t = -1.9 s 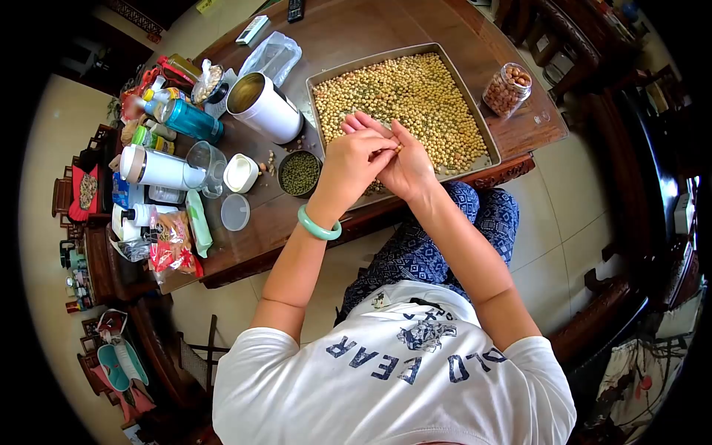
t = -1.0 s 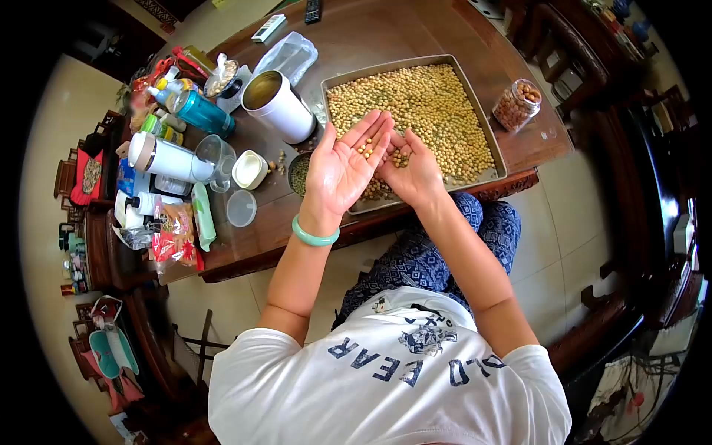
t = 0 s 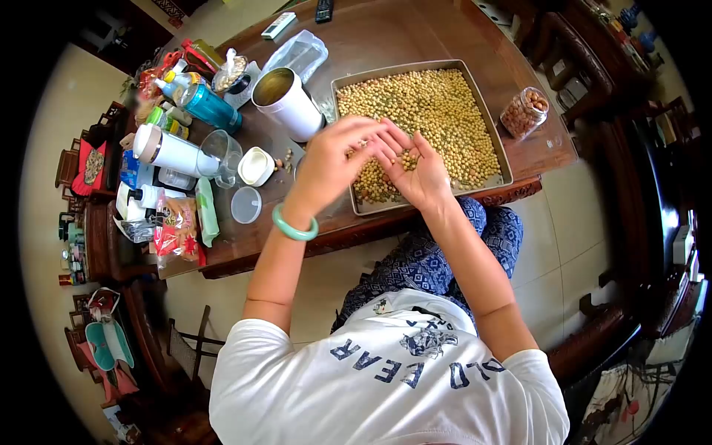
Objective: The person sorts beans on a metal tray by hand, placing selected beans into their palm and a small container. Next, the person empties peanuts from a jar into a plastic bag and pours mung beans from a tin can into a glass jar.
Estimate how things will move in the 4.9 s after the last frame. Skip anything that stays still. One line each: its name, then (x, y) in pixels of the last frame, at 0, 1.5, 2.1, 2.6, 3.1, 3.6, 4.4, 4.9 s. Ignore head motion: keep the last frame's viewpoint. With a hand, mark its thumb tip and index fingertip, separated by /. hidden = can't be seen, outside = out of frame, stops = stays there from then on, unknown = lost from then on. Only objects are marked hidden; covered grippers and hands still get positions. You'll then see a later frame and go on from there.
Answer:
left hand: (374, 147)/(381, 127) (399, 138)/(405, 136) (380, 132)/(403, 123) (381, 141)/(393, 124) (311, 168)/(322, 149) (308, 164)/(320, 145) (391, 150)/(405, 125) (323, 155)/(329, 133)
right hand: (417, 131)/(382, 122) (419, 131)/(384, 121) (417, 130)/(391, 121) (418, 136)/(396, 129) (417, 132)/(384, 123) (418, 132)/(384, 123) (417, 132)/(391, 123) (415, 132)/(383, 124)

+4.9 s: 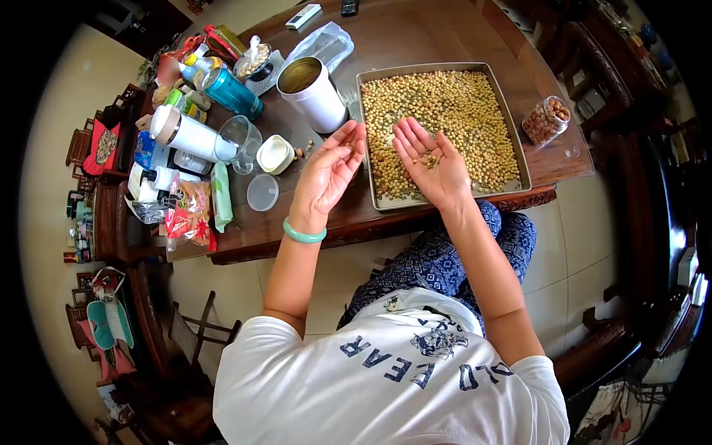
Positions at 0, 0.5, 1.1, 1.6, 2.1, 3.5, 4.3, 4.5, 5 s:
left hand: (347, 147)/(354, 126) (322, 149)/(324, 127) (268, 50)/(282, 33) (410, 147)/(420, 132) (429, 171)/(437, 152) (315, 146)/(323, 142) (324, 157)/(335, 144) (327, 156)/(338, 143) (330, 149)/(342, 138)

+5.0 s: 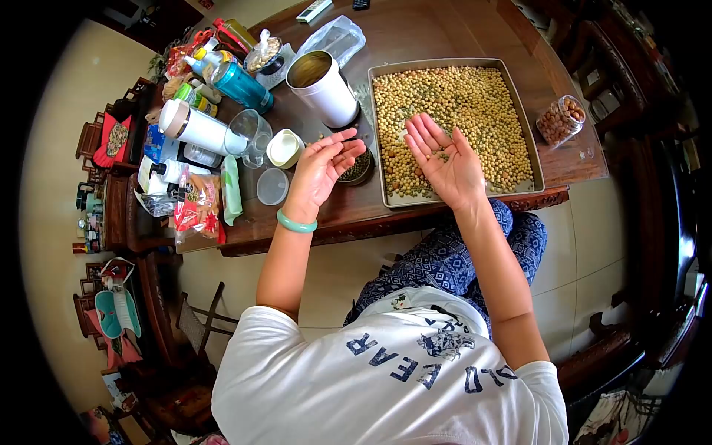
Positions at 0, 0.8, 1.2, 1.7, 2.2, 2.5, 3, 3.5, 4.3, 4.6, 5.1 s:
left hand: (340, 144)/(352, 133) (341, 142)/(352, 129) (332, 138)/(353, 128) (257, 82)/(299, 55) (231, 48)/(286, 19) (373, 91)/(380, 79) (429, 160)/(434, 147) (424, 167)/(426, 157) (318, 60)/(310, 52) (378, 127)/(388, 105) (414, 134)/(428, 111)

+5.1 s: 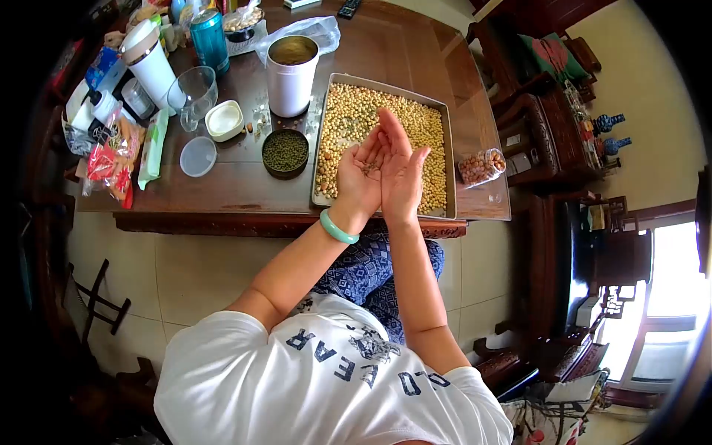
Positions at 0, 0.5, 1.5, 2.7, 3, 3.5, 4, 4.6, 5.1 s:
left hand: (358, 144)/(378, 128) (350, 140)/(368, 134) (292, 164)/(284, 122) (280, 163)/(281, 149) (277, 163)/(281, 150) (279, 164)/(285, 156) stops
right hand: (428, 144)/(380, 115) (405, 144)/(408, 120) (402, 165)/(398, 156) (331, 160)/(330, 152) (332, 162)/(329, 152) (324, 176)/(323, 164) (334, 172)/(336, 169) (504, 158)/(508, 153) (509, 167)/(512, 160)

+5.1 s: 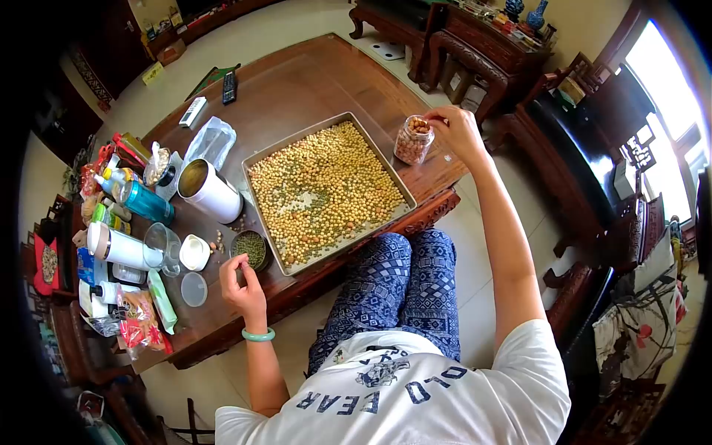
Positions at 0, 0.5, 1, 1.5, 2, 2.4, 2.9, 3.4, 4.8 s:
clear jar of peanuts: (414, 140) (414, 140) (413, 139) (408, 137) (403, 140) (414, 133) (420, 107) (393, 121) (391, 121)
left hand: (242, 264)/(242, 258) (242, 263)/(242, 257) (243, 263)/(244, 257) (245, 261)/(245, 256) (247, 260)/(247, 256) (246, 261)/(247, 258) (244, 264)/(246, 259) (247, 266)/(249, 261) (298, 150)/(301, 147)
right hand: (431, 123)/(429, 114) (432, 127)/(430, 121) (410, 154)/(441, 110) (401, 164)/(428, 115) (395, 168)/(416, 123) (404, 157)/(419, 126) (412, 126)/(424, 100) (379, 141)/(397, 114) (380, 142)/(396, 119)

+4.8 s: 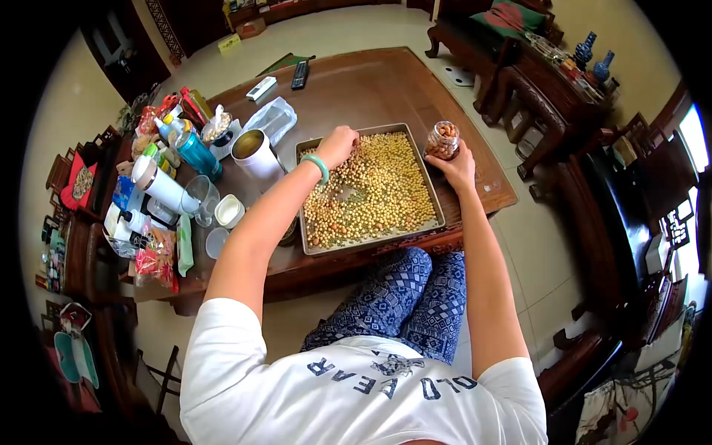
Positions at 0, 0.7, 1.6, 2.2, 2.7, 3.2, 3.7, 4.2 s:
left hand: (351, 147)/(354, 145) (352, 150)/(353, 148) (426, 124)/(427, 119) (448, 120)/(448, 116) (415, 118)/(421, 115) (307, 184)/(315, 174) (343, 171)/(348, 165) (352, 169)/(352, 169)

